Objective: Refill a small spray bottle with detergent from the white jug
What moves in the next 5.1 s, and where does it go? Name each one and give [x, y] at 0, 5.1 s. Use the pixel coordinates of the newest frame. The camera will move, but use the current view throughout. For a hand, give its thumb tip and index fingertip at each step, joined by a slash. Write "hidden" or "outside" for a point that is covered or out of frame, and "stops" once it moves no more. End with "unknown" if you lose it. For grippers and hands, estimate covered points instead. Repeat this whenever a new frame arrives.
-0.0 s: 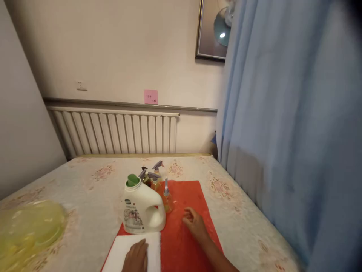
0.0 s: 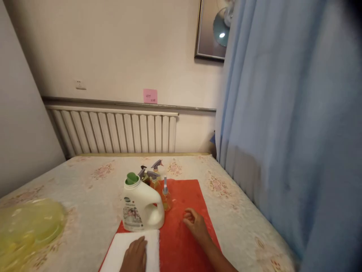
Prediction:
clear yellow spray bottle: [166, 201] [171, 216]
grey and white spray head with tube: [166, 184] [184, 191]
left hand: [143, 249]/[147, 241] [156, 240]/[157, 249]
right hand: [184, 219]/[183, 212] [175, 212]/[176, 206]

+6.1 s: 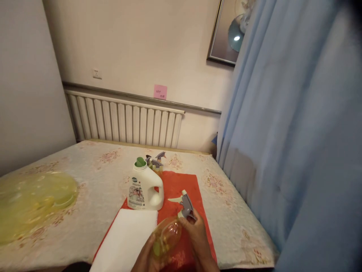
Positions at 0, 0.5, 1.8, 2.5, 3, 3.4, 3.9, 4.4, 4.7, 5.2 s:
clear yellow spray bottle: [166, 237] [164, 242] [162, 246] [160, 248] [145, 229] [150, 231] [154, 232] [157, 234] [155, 233] [147, 226]
grey and white spray head with tube: [186, 205] [183, 213] [204, 195] [205, 197] [190, 192] [190, 179] [196, 177] [193, 182] [200, 179] hidden
left hand: [158, 232]/[165, 220] [161, 231]/[170, 228] [157, 236]/[169, 236] [153, 237]/[166, 237] [139, 225]/[148, 223] [144, 226]/[154, 222] [147, 225]/[159, 223] [150, 226]/[162, 224] [147, 226]/[159, 224] [140, 223]/[149, 218]
right hand: [179, 217]/[181, 210] [184, 217]/[187, 198] [203, 202]/[206, 193] [202, 202]/[205, 200] [186, 194]/[190, 195] [187, 180]/[188, 181] [188, 185]/[193, 180] [187, 191]/[192, 181] [195, 184]/[198, 182] unknown

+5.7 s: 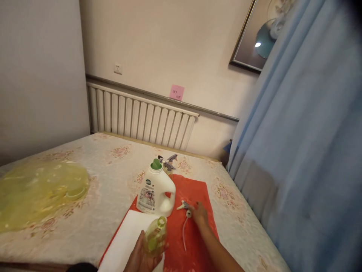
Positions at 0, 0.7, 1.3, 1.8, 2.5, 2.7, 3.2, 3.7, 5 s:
white detergent jug: [156, 191] [156, 191] [156, 191] [156, 191] [154, 191] [153, 191] [150, 180] [183, 182] [210, 227]
clear yellow spray bottle: [156, 234] [169, 245] [176, 241] [166, 233] [157, 231] [158, 232] [158, 234] [157, 229] [161, 206]
left hand: [149, 231]/[159, 227] [159, 238]/[169, 231] [173, 266]/[168, 228] [169, 246]/[161, 221] [159, 241]/[149, 222] [159, 244]/[150, 222] [160, 245]/[151, 223] [159, 240]/[150, 220] [162, 212]/[157, 197]

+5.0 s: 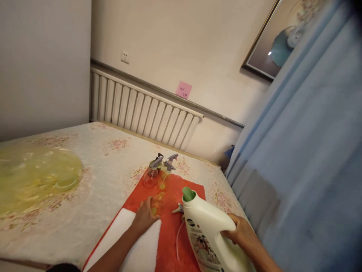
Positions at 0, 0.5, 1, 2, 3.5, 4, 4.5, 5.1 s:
white detergent jug: [210, 238] [201, 229] [190, 218] stops
right hand: [225, 232]/[224, 229] [214, 225]/[210, 218] [199, 219]/[194, 202] [196, 213]/[189, 199] stops

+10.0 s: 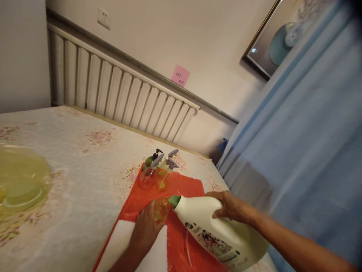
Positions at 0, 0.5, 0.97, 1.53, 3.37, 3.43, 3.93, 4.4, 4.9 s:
white detergent jug: [216, 229] [216, 229] [216, 230] [214, 230] [212, 203] [210, 200] [189, 191] [169, 190] [163, 194]
clear yellow spray bottle: [162, 211] [162, 210] [162, 211] [161, 211] [159, 207] [157, 206] [144, 194] [129, 190] [125, 191]
left hand: [160, 219]/[155, 200] [161, 219]/[155, 200] [160, 219]/[155, 201] [160, 219]/[155, 200] [160, 213]/[155, 200] [161, 212]/[154, 199] [150, 199]/[137, 187] [137, 192]/[119, 184] [134, 194]/[116, 185]
right hand: [216, 217]/[204, 203] [216, 218]/[205, 205] [216, 218]/[204, 204] [216, 220]/[204, 205] [227, 199]/[224, 193] [226, 198]/[222, 190] [205, 193]/[204, 185] [184, 193]/[185, 184] [176, 197]/[177, 188]

